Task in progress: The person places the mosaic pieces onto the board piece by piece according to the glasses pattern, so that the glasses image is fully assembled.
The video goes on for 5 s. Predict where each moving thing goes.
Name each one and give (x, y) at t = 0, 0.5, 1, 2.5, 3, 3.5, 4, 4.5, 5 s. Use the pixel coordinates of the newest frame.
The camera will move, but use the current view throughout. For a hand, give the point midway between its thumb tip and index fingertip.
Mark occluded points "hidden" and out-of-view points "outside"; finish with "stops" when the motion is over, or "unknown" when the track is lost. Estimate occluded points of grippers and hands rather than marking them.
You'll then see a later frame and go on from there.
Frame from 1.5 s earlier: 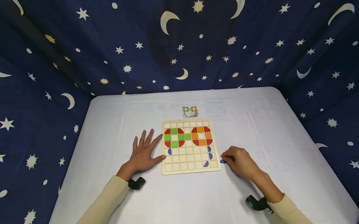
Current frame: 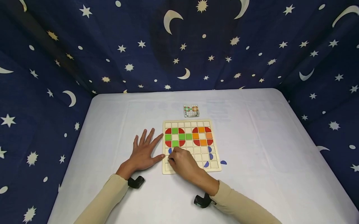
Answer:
blue semicircle mosaic piece: (224, 162) (224, 162) (224, 162) (224, 162) (224, 162) (224, 162) (224, 162) (224, 163) (217, 159)
right hand: (169, 161) (168, 161) (169, 161) (169, 162) (167, 161) (169, 159) (185, 159) (225, 165) (217, 164)

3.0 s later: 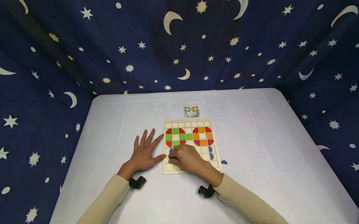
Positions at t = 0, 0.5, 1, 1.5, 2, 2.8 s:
blue semicircle mosaic piece: (224, 162) (224, 162) (224, 162) (224, 163) (217, 159) (177, 166)
right hand: (168, 161) (169, 159) (186, 159) (226, 165) (218, 164) (177, 169)

